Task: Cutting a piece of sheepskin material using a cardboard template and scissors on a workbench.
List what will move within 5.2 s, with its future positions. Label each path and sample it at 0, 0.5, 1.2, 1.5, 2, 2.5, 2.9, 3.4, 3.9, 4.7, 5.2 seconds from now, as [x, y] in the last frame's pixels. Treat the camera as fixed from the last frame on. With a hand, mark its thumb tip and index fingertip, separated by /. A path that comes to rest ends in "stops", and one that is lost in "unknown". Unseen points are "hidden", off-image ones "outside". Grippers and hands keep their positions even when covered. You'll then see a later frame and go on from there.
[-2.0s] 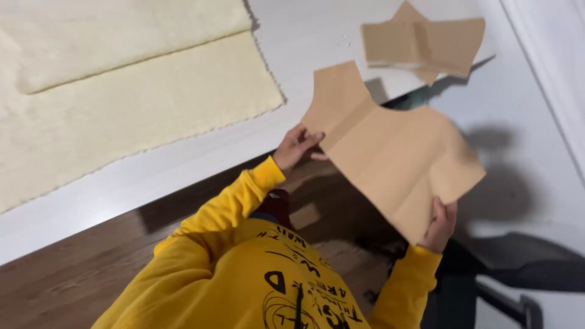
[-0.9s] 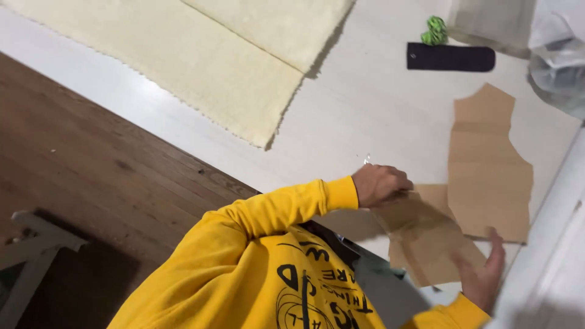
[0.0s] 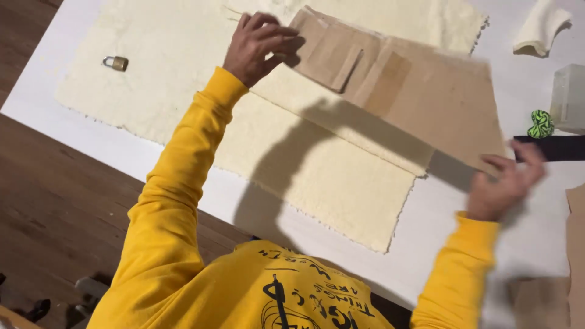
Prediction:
taped cardboard sleeve template: [398, 91] [356, 85] [349, 85] [342, 80] [340, 85] [340, 85] [340, 85] [340, 85] [336, 105] [344, 102] [338, 112]
cream sheepskin piece with folded edge: [384, 23] [384, 23] [384, 23] [384, 23] [356, 39] [360, 47] [362, 52] [356, 68] stops
left hand: [294, 54]/[298, 41] [274, 84]/[281, 78] [269, 80]/[263, 70] [268, 81]/[251, 68] [243, 71]/[237, 65] [251, 69]/[242, 65] [241, 63]/[235, 66] [233, 86]/[227, 81] [265, 90]/[253, 88] [271, 83]/[260, 84] [252, 76]/[242, 71]
right hand: [487, 172]/[484, 160] [413, 167]/[424, 148] [410, 163]/[428, 154] [409, 164]/[428, 155] [426, 168]/[432, 166] [421, 156]/[424, 158] [429, 166]/[429, 167] [415, 181]/[422, 185] [402, 173]/[410, 176] [410, 165]/[416, 169] [428, 172]/[431, 172]

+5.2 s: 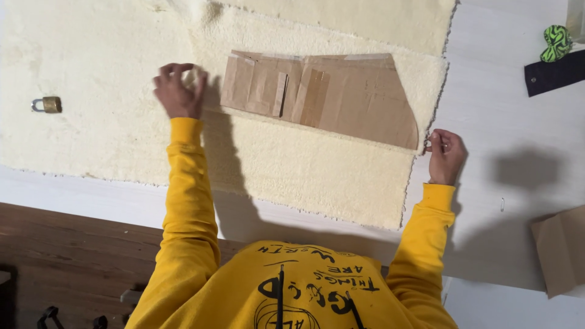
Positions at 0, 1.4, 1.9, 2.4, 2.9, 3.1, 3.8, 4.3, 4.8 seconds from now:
taped cardboard sleeve template: [324, 95] [324, 95] [324, 95] [324, 95] [324, 95] [324, 95] [324, 95] [319, 109] [320, 106]
cream sheepskin piece with folded edge: [331, 33] [326, 34] [323, 43] [328, 42] [324, 45] [325, 46] [324, 36] stops
left hand: [208, 77]/[194, 73] [185, 89]/[179, 90] [189, 103]/[181, 103] outside outside [127, 5]/[120, 3] [177, 51]/[163, 37] [284, 136]/[292, 115] [276, 131]/[291, 115]
right hand: [432, 134]/[435, 133] [431, 145]/[431, 143] [419, 152]/[423, 155] [431, 149]/[431, 147] [432, 147]/[433, 148] [433, 147]/[434, 148] [433, 146]/[437, 143] [410, 151]/[417, 150] [407, 148]/[413, 149]

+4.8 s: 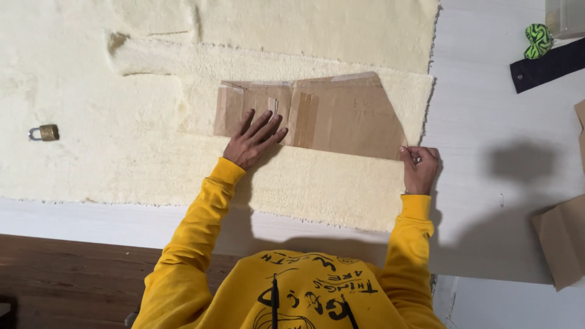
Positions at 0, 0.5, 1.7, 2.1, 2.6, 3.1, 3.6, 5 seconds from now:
left hand: [271, 143]/[285, 126] [273, 144]/[285, 126] [297, 128]/[275, 93] [285, 121]/[256, 88] [283, 126]/[253, 92] [135, 166]/[117, 161] [15, 128]/outside outside
right hand: [401, 151]/[407, 151] [402, 150]/[407, 151] [332, 140]/[348, 115] [332, 139]/[348, 114] [333, 139]/[350, 114] [314, 174]/[328, 148] [173, 137]/[189, 116] outside

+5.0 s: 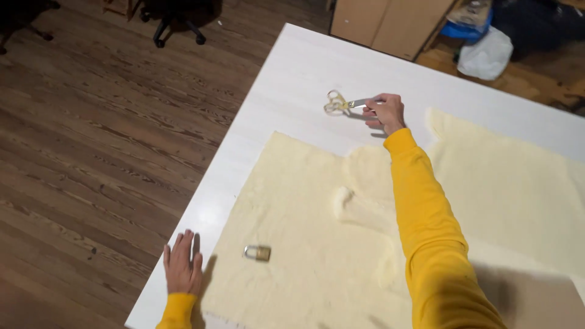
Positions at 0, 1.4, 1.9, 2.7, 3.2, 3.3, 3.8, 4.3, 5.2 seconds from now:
gold-handled scissors: [349, 104] outside outside outside outside outside outside outside outside
left hand: [200, 252]/[191, 231] outside outside outside outside outside outside outside outside
right hand: [367, 101]/[367, 102] outside outside outside outside outside outside outside outside

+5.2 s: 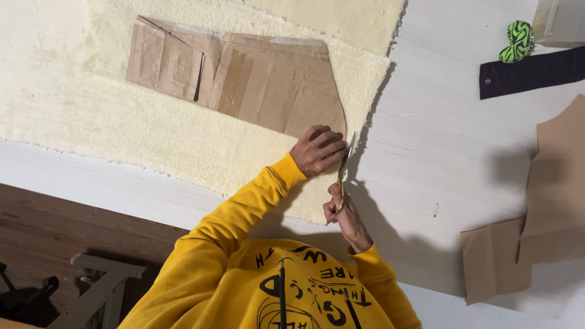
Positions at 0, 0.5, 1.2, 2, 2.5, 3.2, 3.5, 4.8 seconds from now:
gold-handled scissors: [343, 174] [345, 172] [347, 170] [350, 165] [350, 177] [345, 180] [344, 168] [353, 151]
left hand: [338, 153]/[344, 147] [340, 154]/[345, 146] [338, 153]/[344, 147] [337, 154]/[343, 147] [344, 155]/[347, 139] [337, 146]/[339, 134] [336, 144]/[339, 136] [334, 146]/[337, 140]
right hand: [337, 187]/[332, 200] [341, 185]/[333, 198] [347, 182]/[337, 194] [348, 178]/[339, 188] [362, 179]/[347, 199] [356, 188]/[339, 205] [349, 180]/[335, 195] [356, 165]/[349, 179]

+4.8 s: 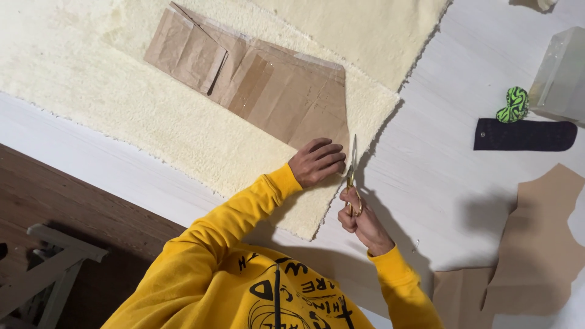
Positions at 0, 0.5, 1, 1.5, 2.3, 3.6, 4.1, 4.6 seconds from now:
gold-handled scissors: [352, 175] [354, 171] [355, 166] [357, 160] [357, 156] [356, 151] [356, 148] [357, 143]
right hand: [353, 190]/[342, 201] [361, 184]/[350, 200] [363, 178]/[355, 196] [364, 174]/[357, 191] [363, 169]/[358, 187] [361, 165]/[355, 182] [358, 162]/[356, 177] [356, 159]/[354, 173]

